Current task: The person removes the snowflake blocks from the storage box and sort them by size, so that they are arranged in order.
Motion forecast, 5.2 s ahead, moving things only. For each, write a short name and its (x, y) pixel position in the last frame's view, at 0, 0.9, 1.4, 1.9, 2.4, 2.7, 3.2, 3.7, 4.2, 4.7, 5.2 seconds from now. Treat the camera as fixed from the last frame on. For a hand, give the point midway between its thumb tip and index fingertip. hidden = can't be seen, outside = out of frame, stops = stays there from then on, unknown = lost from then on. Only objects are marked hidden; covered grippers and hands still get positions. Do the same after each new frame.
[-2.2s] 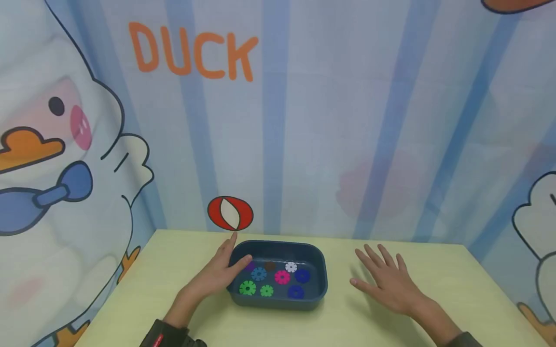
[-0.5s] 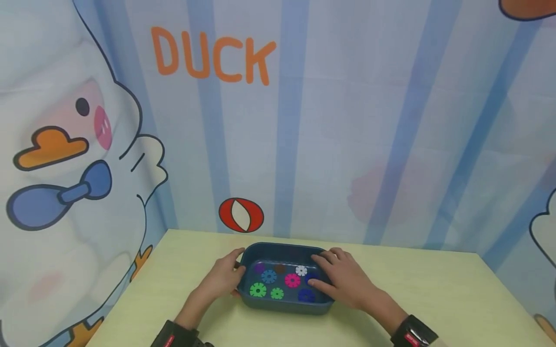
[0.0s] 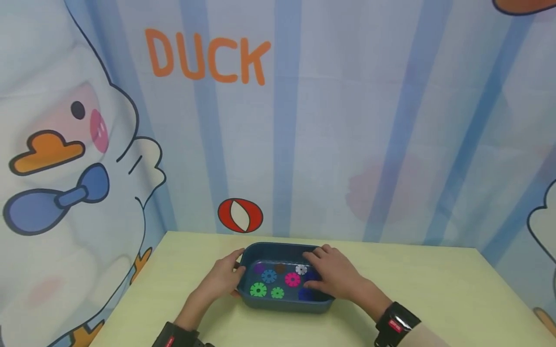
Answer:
dark blue snowflake block: (310, 277) (309, 279) (308, 279) (306, 278) (315, 263) (324, 261) (342, 257) (351, 268) (350, 275) stops
right hand: (302, 263) (309, 269) (310, 269) (305, 267) (307, 258) (315, 254) (331, 251) (339, 263) (339, 269) (339, 269) (339, 260)

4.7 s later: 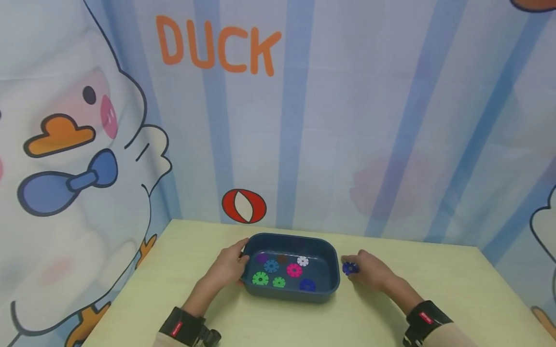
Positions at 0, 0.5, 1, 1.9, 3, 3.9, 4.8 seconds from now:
dark blue snowflake block: (308, 285) (308, 285) (308, 285) (308, 285) (306, 281) (316, 254) (347, 252)
right hand: (339, 262) (340, 253) (330, 245) (304, 263) (305, 276) (307, 250) (336, 244)

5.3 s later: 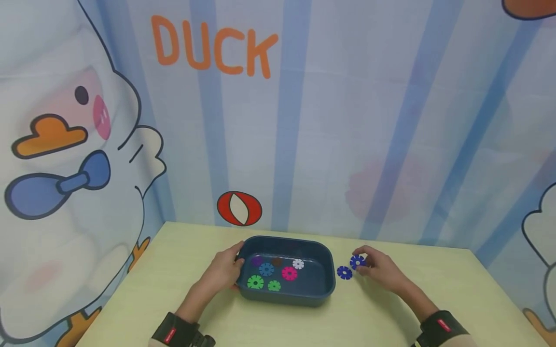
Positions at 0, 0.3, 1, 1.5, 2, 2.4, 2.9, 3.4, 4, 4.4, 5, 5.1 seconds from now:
dark blue snowflake block: (358, 262) (361, 266) (360, 273) stops
pink snowflake block: (289, 274) (289, 274) (289, 274) (289, 274) (289, 274) (289, 274) (289, 274) (289, 274) (289, 273) (290, 273) (295, 261) (296, 260)
right hand: (347, 255) (350, 257) (350, 263) (349, 259) (333, 249) (319, 249) (297, 255) (286, 262) (285, 265) (286, 265) (289, 258) (290, 256)

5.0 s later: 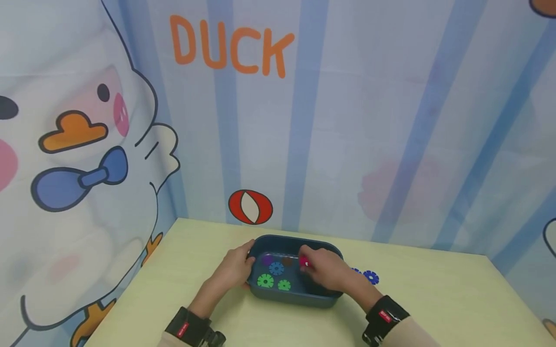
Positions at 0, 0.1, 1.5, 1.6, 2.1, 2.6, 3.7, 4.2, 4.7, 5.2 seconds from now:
pink snowflake block: (305, 261) (306, 260) (355, 254) (360, 256) (378, 264) (386, 272) (387, 279) stops
right hand: (299, 258) (300, 257) (344, 246) (349, 248) (367, 255) (374, 261) (375, 256) (356, 248) (336, 244) (314, 247)

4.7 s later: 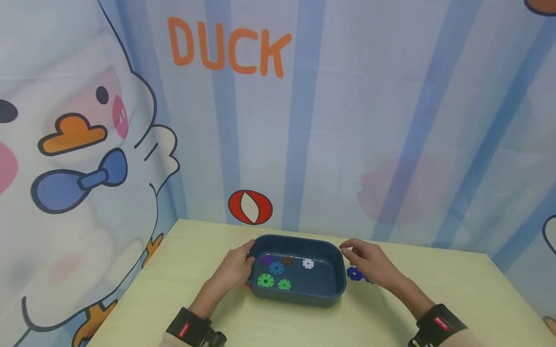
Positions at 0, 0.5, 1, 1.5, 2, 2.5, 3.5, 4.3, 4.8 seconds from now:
light blue snowflake block: (276, 268) (276, 268) (276, 268) (276, 268) (276, 268) (276, 268) (282, 262) (301, 256) (318, 250)
right hand: (336, 243) (314, 246) (297, 249) (285, 250) (276, 253) (275, 259) (277, 259) (295, 251) (310, 244)

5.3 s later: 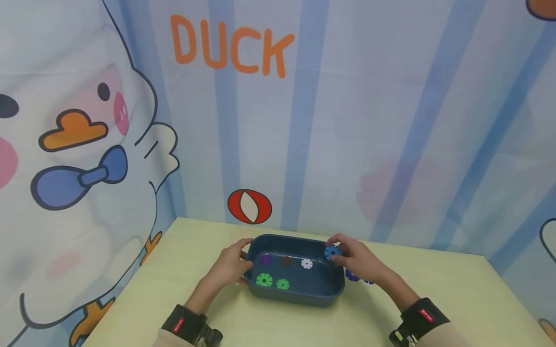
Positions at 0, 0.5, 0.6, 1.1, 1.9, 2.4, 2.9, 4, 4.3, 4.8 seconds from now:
light blue snowflake block: (333, 253) (347, 254) (349, 254) (365, 259) (387, 267) (401, 274) (404, 281) hidden hidden (403, 283)
right hand: (324, 245) (337, 245) (338, 245) (354, 249) (374, 258) (388, 262) (391, 267) (367, 254) (351, 253) (331, 250)

